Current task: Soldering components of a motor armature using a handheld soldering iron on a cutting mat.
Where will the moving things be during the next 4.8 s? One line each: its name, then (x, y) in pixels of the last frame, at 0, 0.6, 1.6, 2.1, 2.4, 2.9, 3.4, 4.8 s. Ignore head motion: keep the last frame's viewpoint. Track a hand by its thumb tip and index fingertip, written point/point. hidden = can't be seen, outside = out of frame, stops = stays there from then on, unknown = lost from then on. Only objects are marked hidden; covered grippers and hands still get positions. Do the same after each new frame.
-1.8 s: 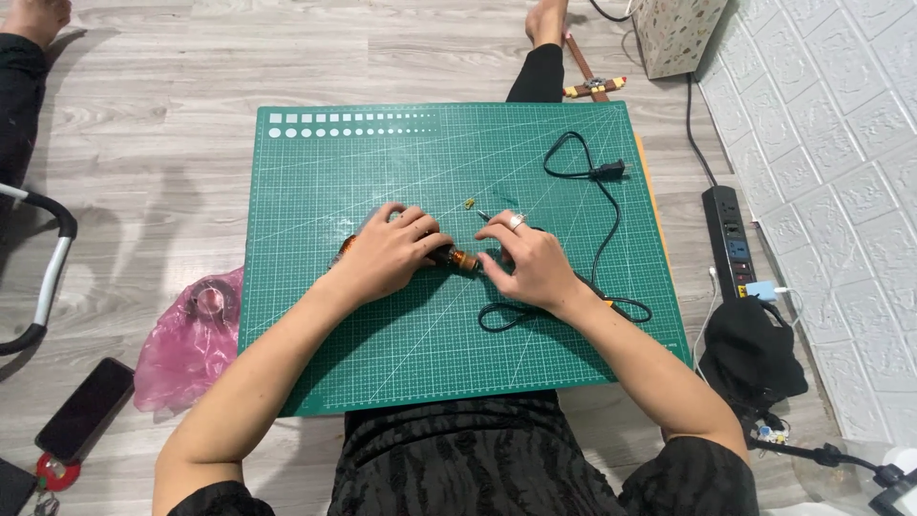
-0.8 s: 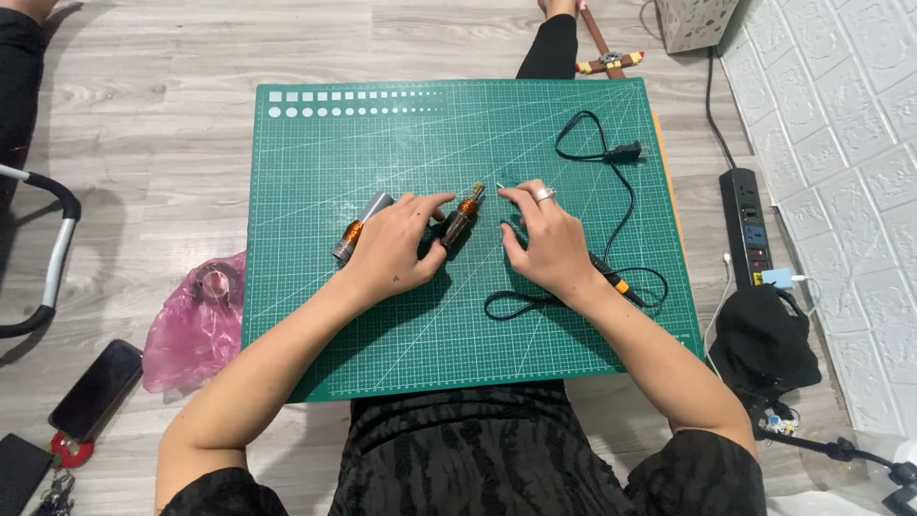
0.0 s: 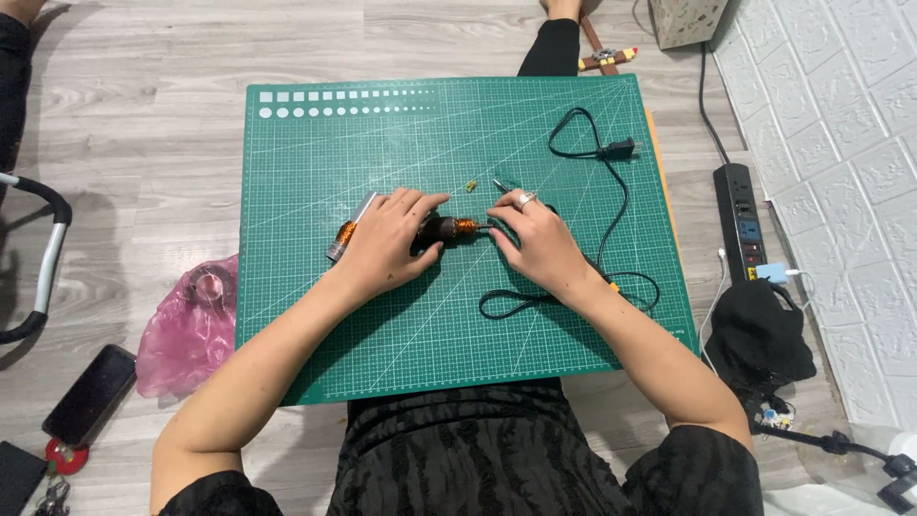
motor armature with copper windings: (441, 228) (442, 227) (441, 224) (442, 216) (443, 223) (447, 223) (406, 189) (451, 243)
left hand: (434, 246)/(443, 198) (437, 246)/(445, 208) (436, 236)/(440, 204) (432, 229)/(436, 206) (433, 239)/(439, 210) (443, 235)/(446, 208) (416, 188)/(405, 164) (460, 234)/(470, 229)
right hand: (493, 232)/(490, 217) (493, 233)/(492, 225) (495, 230)/(493, 218) (496, 230)/(495, 213) (497, 229)/(495, 217) (496, 226)/(495, 214) (497, 226)/(491, 187) (533, 223)/(507, 190)

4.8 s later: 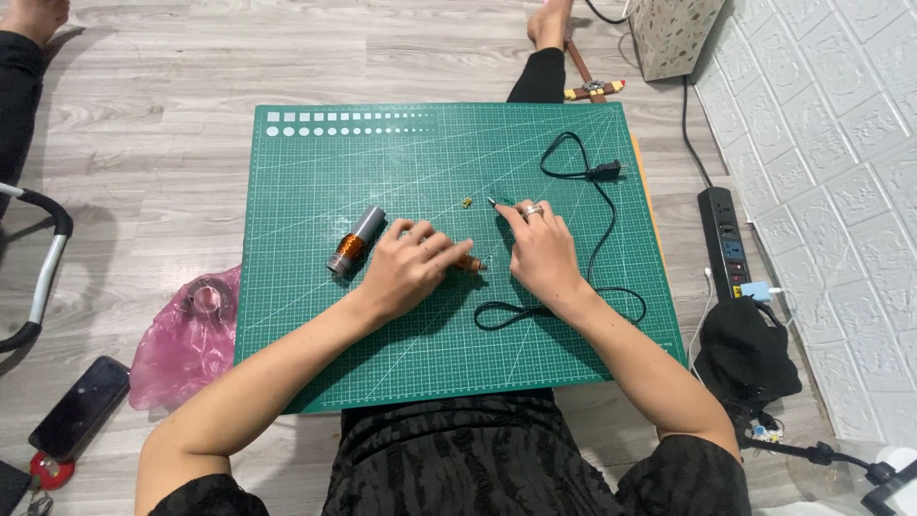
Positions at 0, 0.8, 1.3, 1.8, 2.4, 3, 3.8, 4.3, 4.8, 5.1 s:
motor armature with copper windings: (447, 258) (430, 243) stops
gray tube with orange band: (357, 242) (357, 242) (357, 242) (357, 242) (366, 222) (359, 183) (334, 154) stops
left hand: (456, 250)/(466, 245) (433, 255)/(443, 228) (427, 260)/(434, 232) (427, 259)/(435, 231) (384, 225)/(365, 201) (373, 176)/(371, 146) (353, 177)/(332, 147) (354, 185)/(316, 129) (390, 203)/(398, 207) (441, 262)/(445, 227)
right hand: (525, 240)/(500, 209) (504, 236)/(493, 204) (470, 264)/(449, 235) stops

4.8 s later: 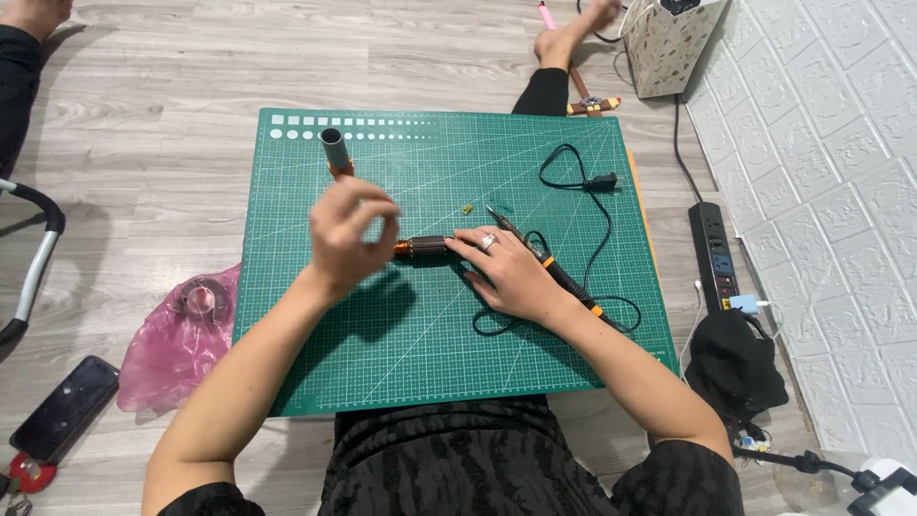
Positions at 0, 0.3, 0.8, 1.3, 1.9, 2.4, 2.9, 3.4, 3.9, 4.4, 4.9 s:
motor armature with copper windings: (427, 248) (429, 251) (435, 255) stops
left hand: (390, 207)/(398, 212) (438, 267)/(442, 232) (438, 267)/(446, 243) (443, 269)/(455, 244) (443, 267)/(456, 250) (443, 269)/(456, 249) (441, 268)/(456, 249) (442, 269)/(456, 248) (439, 269)/(454, 248) (439, 270)/(454, 236) (435, 266)/(443, 243)
right hand: (470, 271)/(446, 241) (469, 273)/(448, 243) (472, 258)/(461, 240) (472, 254)/(460, 246) (474, 258)/(469, 250) (473, 256)/(470, 248) (473, 256)/(470, 249) (474, 256)/(471, 249) (472, 257)/(465, 251) (475, 255)/(468, 249) (478, 255)/(473, 253)

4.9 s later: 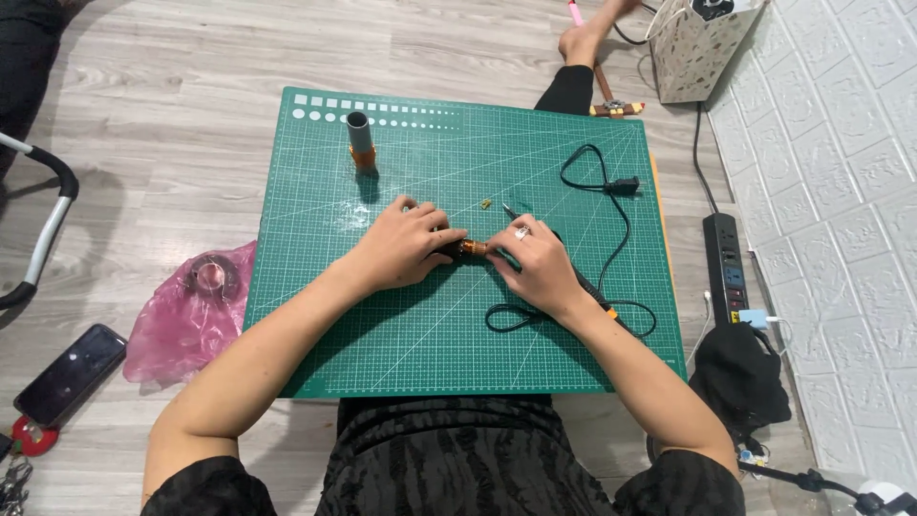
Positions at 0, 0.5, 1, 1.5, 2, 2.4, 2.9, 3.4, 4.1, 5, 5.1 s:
motor armature with copper windings: (450, 247) (450, 240) (447, 241) (450, 248) (458, 251) (459, 248) (462, 245) (460, 242) (459, 234) (452, 225) (452, 226)
left hand: (447, 258)/(456, 236) (433, 241)/(459, 244) (452, 262)/(453, 251) (433, 261)/(460, 234) (459, 264)/(473, 236) (461, 261)/(478, 235) (469, 260)/(474, 237) (466, 254)/(474, 232) (463, 247)/(467, 233) (466, 222)/(474, 229) (465, 223)/(475, 227)
right hand: (491, 250)/(486, 248) (465, 279)/(470, 276) (492, 254)/(489, 244) (484, 256)/(481, 241) (490, 255)/(483, 243) (489, 254)/(487, 255) (493, 250)/(491, 248) (502, 245)/(497, 242) (498, 238)/(501, 239) (513, 232)/(505, 251) (513, 232)/(507, 250)

